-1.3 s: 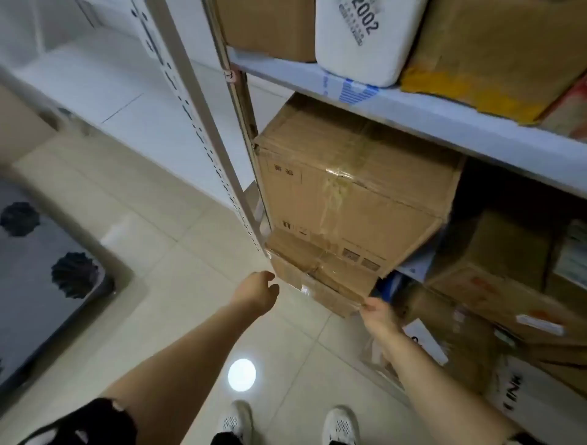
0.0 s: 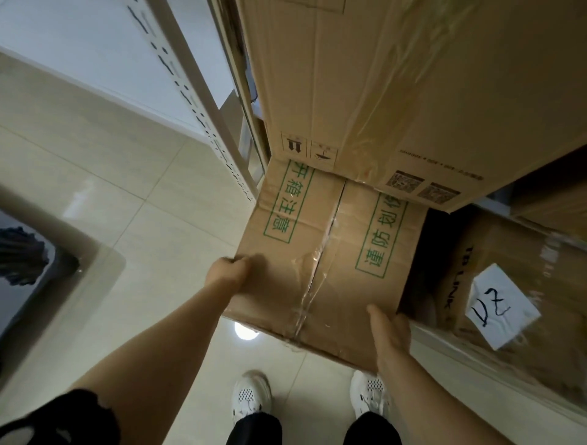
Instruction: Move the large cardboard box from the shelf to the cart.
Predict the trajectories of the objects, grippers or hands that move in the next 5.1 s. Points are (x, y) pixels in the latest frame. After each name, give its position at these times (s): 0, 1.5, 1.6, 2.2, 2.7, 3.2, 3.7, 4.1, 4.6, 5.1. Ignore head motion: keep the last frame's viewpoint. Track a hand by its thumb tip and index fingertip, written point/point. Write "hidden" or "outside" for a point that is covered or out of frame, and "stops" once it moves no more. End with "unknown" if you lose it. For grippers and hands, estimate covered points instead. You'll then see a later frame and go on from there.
cardboard box with green lettering: (328, 246) (283, 315) (274, 324) outside outside outside outside outside outside outside
left hand: (248, 257)/(236, 264) (217, 282)/(216, 286) (200, 297)/(200, 303) outside unknown
right hand: (372, 307)/(389, 314) (358, 299)/(366, 310) (347, 303)/(358, 314) (74, 364)/(117, 346) outside outside outside outside outside outside

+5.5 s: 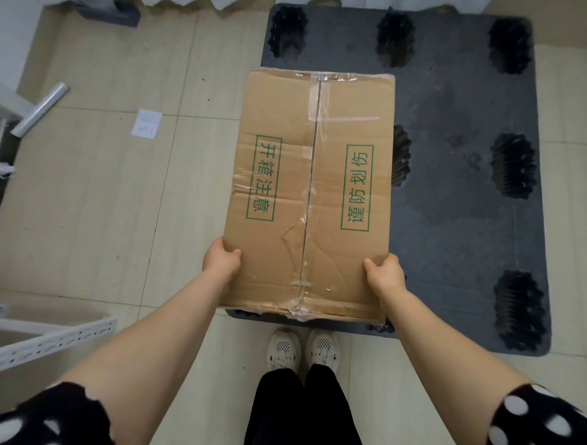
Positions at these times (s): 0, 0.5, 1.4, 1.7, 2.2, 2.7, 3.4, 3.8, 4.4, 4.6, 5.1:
left hand: (235, 249)/(229, 241) (232, 244)/(228, 240) (245, 240)/(225, 222) (315, 194)/(292, 158) unknown
right hand: (369, 258)/(386, 256) (369, 256)/(385, 254) (373, 251)/(401, 248) (445, 220)/(475, 218) unknown

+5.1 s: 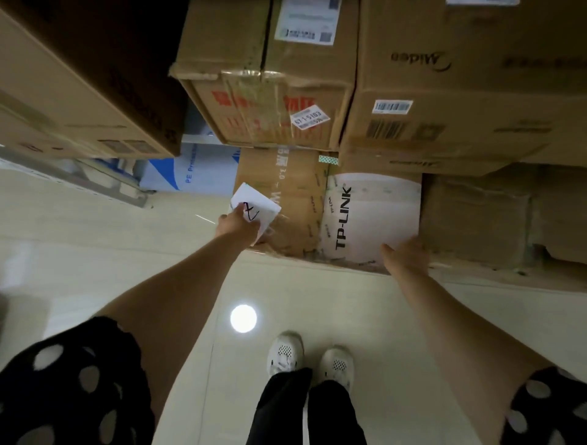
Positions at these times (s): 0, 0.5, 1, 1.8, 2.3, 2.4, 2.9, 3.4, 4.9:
brown and white TP-LINK box: (326, 206) (325, 224) (320, 239) (311, 263) (314, 259) (313, 267) (313, 281) (297, 317) outside
left hand: (255, 220)/(244, 203) (244, 243)/(225, 250) (240, 222)/(233, 231) (228, 292)/(222, 303) (232, 273)/(229, 276) (232, 279)/(228, 284) (234, 268)/(231, 272) (206, 312)/(204, 320) outside
right hand: (383, 247)/(414, 243) (387, 267)/(413, 278) (386, 250)/(399, 255) (370, 312)/(391, 317) (369, 282)/(387, 288) (373, 290)/(386, 300) (370, 283)/(380, 287) (356, 310)/(375, 316) outside

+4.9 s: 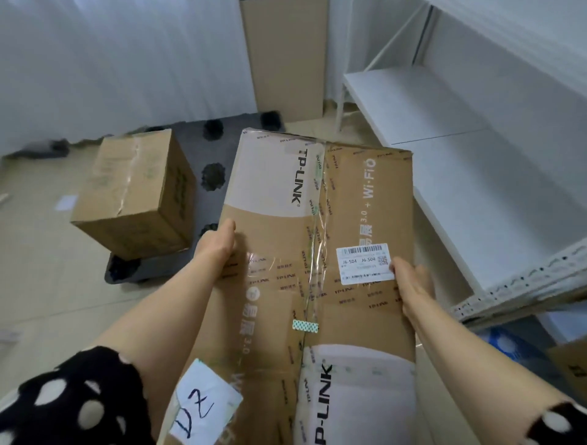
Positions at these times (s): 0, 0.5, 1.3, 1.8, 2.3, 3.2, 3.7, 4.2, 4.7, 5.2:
brown and white TP-LINK box: (312, 280) (268, 226) (250, 202) (253, 203) (248, 191) (249, 164) (247, 159) (250, 164) stops
left hand: (229, 221)/(225, 236) (184, 160)/(189, 178) (191, 149)/(192, 160) (208, 162)/(195, 167) (224, 216)/(217, 193) (221, 204)/(229, 184) (223, 193)/(222, 176) (126, 187)/(116, 190) (89, 201)/(82, 209) (92, 205)/(93, 213)
right hand: (391, 264)/(391, 275) (302, 178)/(302, 182) (268, 151)/(278, 159) (267, 162)/(274, 158) (270, 204)/(289, 198) (274, 189)/(294, 184) (260, 183)/(272, 177) (172, 173)/(176, 175) (152, 190)/(170, 186) (149, 172)/(162, 163)

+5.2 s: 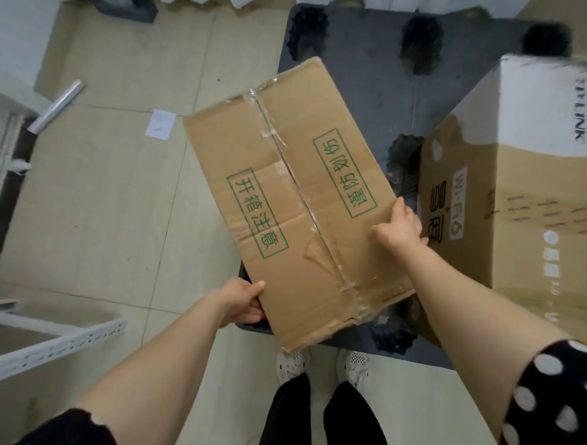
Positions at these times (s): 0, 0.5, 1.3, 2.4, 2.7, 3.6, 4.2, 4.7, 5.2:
cardboard box with green lettering: (301, 202) (304, 207) (321, 234) (343, 291) (366, 299) (376, 300) (401, 350) stops
left hand: (262, 284)/(264, 301) (263, 270)/(255, 284) (233, 225)/(207, 211) (247, 299)/(215, 295) (267, 300)/(237, 297) (276, 297)/(244, 293) (340, 316)/(318, 259) unknown
right hand: (378, 225)/(400, 199) (360, 257)/(385, 213) (346, 334)/(345, 281) (385, 366)/(391, 317) (415, 376)/(414, 320) (423, 364)/(420, 310) (434, 406)/(449, 346) unknown

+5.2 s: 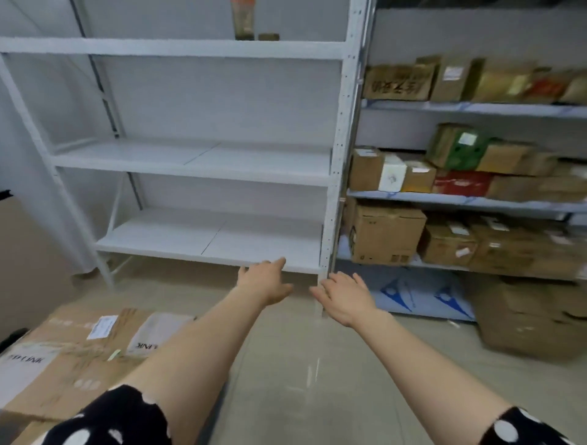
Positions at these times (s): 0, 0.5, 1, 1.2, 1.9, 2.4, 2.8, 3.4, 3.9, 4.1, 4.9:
worn, torn cardboard box: (532, 317) (532, 317) (532, 317) (532, 317) (532, 317) (532, 317) (533, 314) (540, 333) (542, 337) (550, 345) (556, 350)
left hand: (292, 284)/(282, 261) (444, 265)/(432, 244) (482, 239)/(477, 226) (512, 248)/(507, 237) outside/(569, 275) (560, 287)/(545, 288) (532, 296)/(518, 300) (535, 321)/(526, 336) (527, 311)/(519, 327) (533, 320)/(530, 339) (531, 311)/(519, 327)
right hand: (312, 287)/(321, 288) (467, 271)/(470, 265) (509, 255)/(515, 255) (543, 266)/(551, 269) outside outside outside outside outside outside outside

